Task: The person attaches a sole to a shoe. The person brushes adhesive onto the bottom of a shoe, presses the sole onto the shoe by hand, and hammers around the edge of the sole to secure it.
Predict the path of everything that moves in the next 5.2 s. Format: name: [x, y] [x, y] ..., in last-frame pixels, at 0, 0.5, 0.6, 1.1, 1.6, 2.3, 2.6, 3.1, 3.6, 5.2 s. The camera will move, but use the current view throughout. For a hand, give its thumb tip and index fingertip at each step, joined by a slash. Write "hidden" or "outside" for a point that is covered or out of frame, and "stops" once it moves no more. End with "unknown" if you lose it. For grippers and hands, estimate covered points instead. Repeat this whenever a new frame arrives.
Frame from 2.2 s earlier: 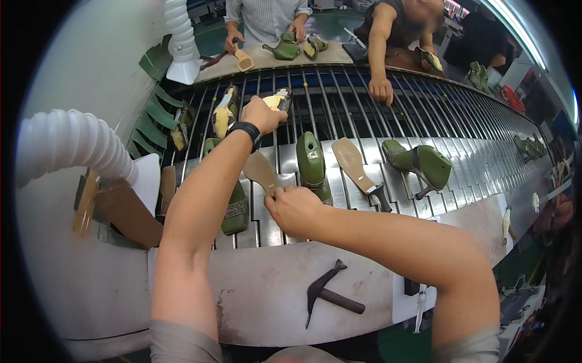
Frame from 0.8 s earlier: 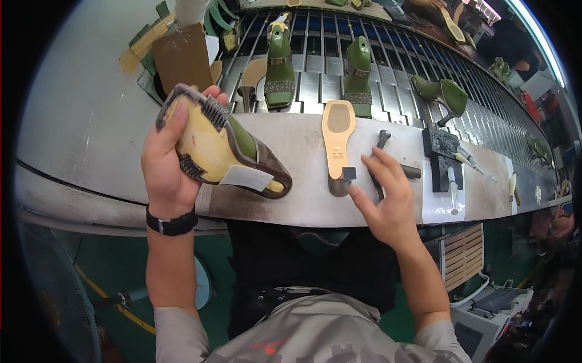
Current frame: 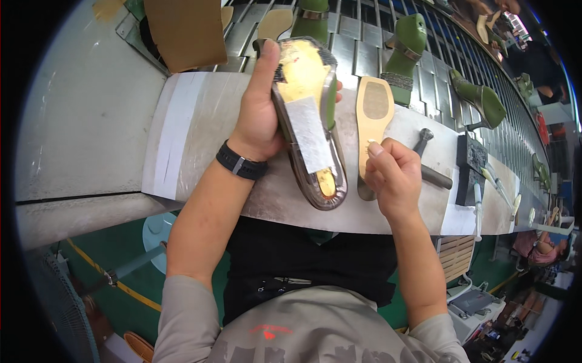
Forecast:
metallic sandal on green last: [307, 123] [315, 130] [315, 131] [306, 132] [359, 180] [356, 248] [356, 252] [352, 258] [433, 214] [359, 271]
tan sole with metallic heel: [373, 132] [370, 131] [371, 133] [370, 227] [411, 261] [379, 290] [381, 292] [388, 295] [410, 278] [334, 320]
left hand: [265, 37]/[327, 60] [267, 44]/[330, 65] [265, 44]/[329, 61] [278, 55]/[328, 66] [380, 161]/[370, 53] [395, 335]/[419, 191] [392, 328]/[424, 203] [401, 294]/[431, 204] [446, 229]/[453, 178] [326, 288]/[294, 238]
right hand: [371, 141]/[375, 167] [373, 152]/[374, 162] [372, 159]/[379, 151] [396, 276]/[386, 252] [394, 271]/[375, 253] [355, 286]/[335, 281] [356, 293]/[336, 284] [369, 296]/[347, 292] [397, 267]/[374, 246] [322, 314]/[330, 304]

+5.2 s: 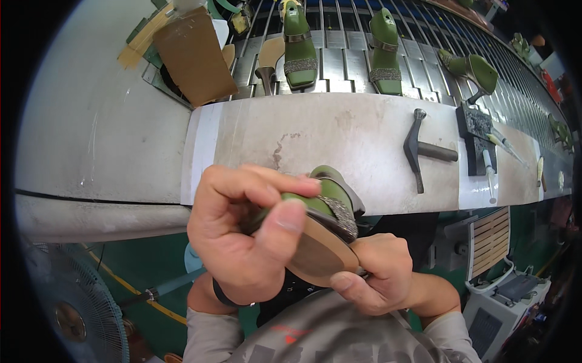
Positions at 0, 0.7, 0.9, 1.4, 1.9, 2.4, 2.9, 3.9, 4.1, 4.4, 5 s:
metallic sandal on green last: [326, 200] [324, 181] [338, 178] [332, 173] [379, 159] [334, 187] [328, 180] [338, 178] stops
tan sole with metallic heel: [320, 256] [358, 167] [378, 168] [365, 162] [387, 185] [360, 181] [346, 184] [365, 168] [367, 167] [366, 167] [367, 172]
left hand: [295, 207]/[275, 179] [335, 53]/[355, 44] [355, 51]/[372, 41] [353, 52]/[370, 40] [293, 104]/[341, 120] [316, 89]/[354, 117] [291, 106]/[350, 126] [352, 86]/[365, 108] [358, 87]/[367, 109] [367, 97]/[366, 112] [366, 98]/[366, 112]
right hand: [326, 272]/[336, 267] [374, 167]/[361, 180] [392, 173]/[367, 180] [375, 162]/[359, 173] [458, 151]/[442, 137] [375, 203]/[387, 165] [358, 175]/[359, 152] [366, 128]/[386, 135] [368, 130]/[388, 137] [369, 136]/[378, 126] [349, 142]/[353, 140]

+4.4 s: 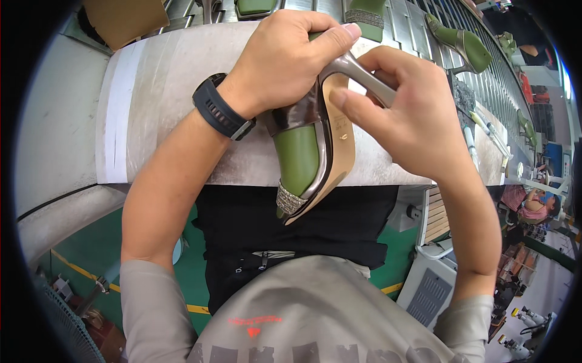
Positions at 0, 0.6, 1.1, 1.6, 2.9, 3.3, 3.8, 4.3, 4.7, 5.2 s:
metallic sandal on green last: [298, 136] [300, 140] [300, 140] [303, 142] [290, 117] [289, 122] [311, 113] [309, 120] [312, 100] [323, 101]
tan sole with metallic heel: [340, 127] [342, 135] [342, 134] [345, 135] [286, 147] [281, 155] [302, 147] [300, 152] [306, 150] [317, 173]
left hand: [359, 31]/[348, 52] [358, 32]/[349, 52] [364, 30]/[357, 51] [363, 29]/[351, 52] [287, 172]/[271, 104] [293, 178]/[273, 116] [300, 170]/[297, 103] [301, 176]/[302, 117] [312, 169]/[309, 112] [323, 125]/[309, 98]
right hand: [353, 85]/[366, 73] [321, 89]/[324, 86] [324, 98]/[320, 86] [331, 106]/[323, 88] [298, 157]/[304, 90] [291, 158]/[300, 101] [318, 147]/[320, 87] [314, 153]/[317, 101] [330, 129]/[325, 84] [346, 114]/[349, 65]

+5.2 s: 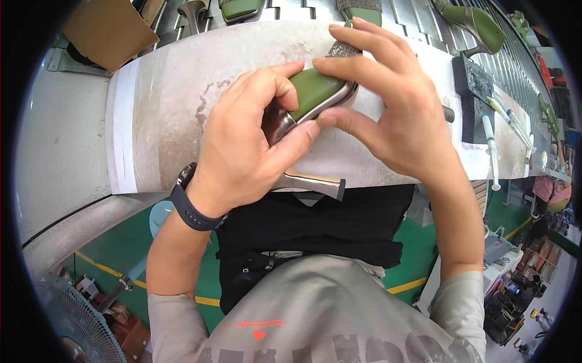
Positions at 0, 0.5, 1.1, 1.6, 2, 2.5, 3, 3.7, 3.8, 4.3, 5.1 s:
metallic sandal on green last: [305, 100] [324, 90] [325, 113] [330, 113] [330, 116] [335, 115] [308, 106] [324, 108] [316, 99] [317, 97] [280, 21]
tan sole with metallic heel: [305, 177] [348, 100] [356, 114] [353, 111] [352, 115] [345, 135] [312, 139] [289, 168] [285, 165] [302, 169] [336, 28]
dark cobbler's hammer: [447, 113] [403, 104] [462, 79] [449, 80] [448, 81] [411, 178] [380, 197] [325, 233] [322, 231] [454, 140] [436, 101]
left hand: [310, 125]/[289, 99] [333, 112]/[331, 34] [327, 140]/[358, 51] [324, 141]/[358, 52] [325, 138]/[358, 46] [321, 141]/[357, 49] [311, 131]/[322, 60] [308, 114]/[311, 77] [303, 104]/[309, 72] [344, 107]/[317, 48] [383, 96]/outside
right hand: [333, 111]/[326, 58] [413, 116]/[399, 82] [421, 70]/[400, 61] [413, 81]/[397, 68] [411, 84]/[396, 71] [366, 169]/[379, 128] [337, 184]/[355, 148] [300, 210]/[300, 181] [297, 200]/[299, 169] [439, 123]/[436, 90] [403, 70]/[393, 68]

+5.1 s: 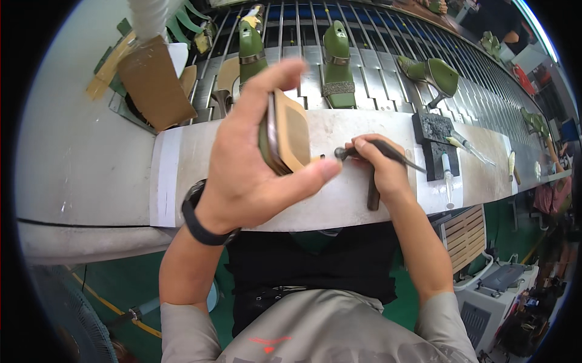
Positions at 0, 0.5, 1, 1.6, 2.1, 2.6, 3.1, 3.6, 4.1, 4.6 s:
metallic sandal on green last: [271, 136] [265, 171] [267, 193] [257, 186] [256, 184] [257, 186] [256, 184] [259, 187] [260, 193] [262, 192]
tan sole with metallic heel: [293, 136] [342, 174] [296, 188] [283, 182] [286, 179] [288, 179] [297, 175] [291, 184] [290, 186] [306, 195]
dark cobbler's hammer: [380, 154] [425, 204] [377, 255] [355, 213] [354, 227] [344, 243] [340, 274] [355, 213] [321, 153] [301, 126]
left hand: [320, 162]/[295, 68] [349, 178]/[354, 125] [322, 234]/[288, 215] [312, 230]/[280, 205] [299, 222]/[284, 207] [294, 223]/[288, 211] [299, 219]/[293, 206] [295, 226]/[292, 216] [301, 236]/[300, 224] [304, 236]/[301, 224]
right hand: [359, 138]/[354, 137] [388, 217]/[390, 176] [342, 257]/[339, 233] [341, 214]/[332, 197] [317, 235]/[314, 210] [313, 244]/[315, 219] [314, 274]/[312, 253] [326, 212]/[323, 193] [279, 154]/[287, 160] [262, 146]/[269, 145]

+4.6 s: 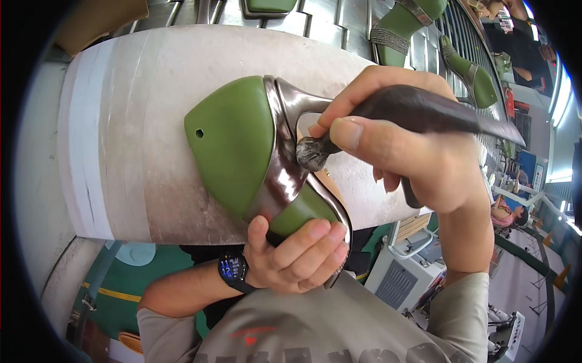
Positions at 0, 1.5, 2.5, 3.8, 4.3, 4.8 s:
metallic sandal on green last: [268, 172] outside outside stops
tan sole with metallic heel: [323, 177] [379, 27] [371, 25] stops
dark cobbler's hammer: [405, 113] [414, 168] stops
tan sole with metallic heel: hidden outside [392, 26] [398, 126] [397, 130] [392, 123]
metallic sandal on green last: hidden hidden hidden [221, 238] [294, 65] [321, 112]
left hand: [332, 250]/[340, 245] outside unknown
right hand: [357, 143]/[345, 126] [444, 7]/outside [337, 164]/[338, 105] [369, 175]/[380, 159] [359, 183]/[373, 167] [358, 187]/[367, 175]

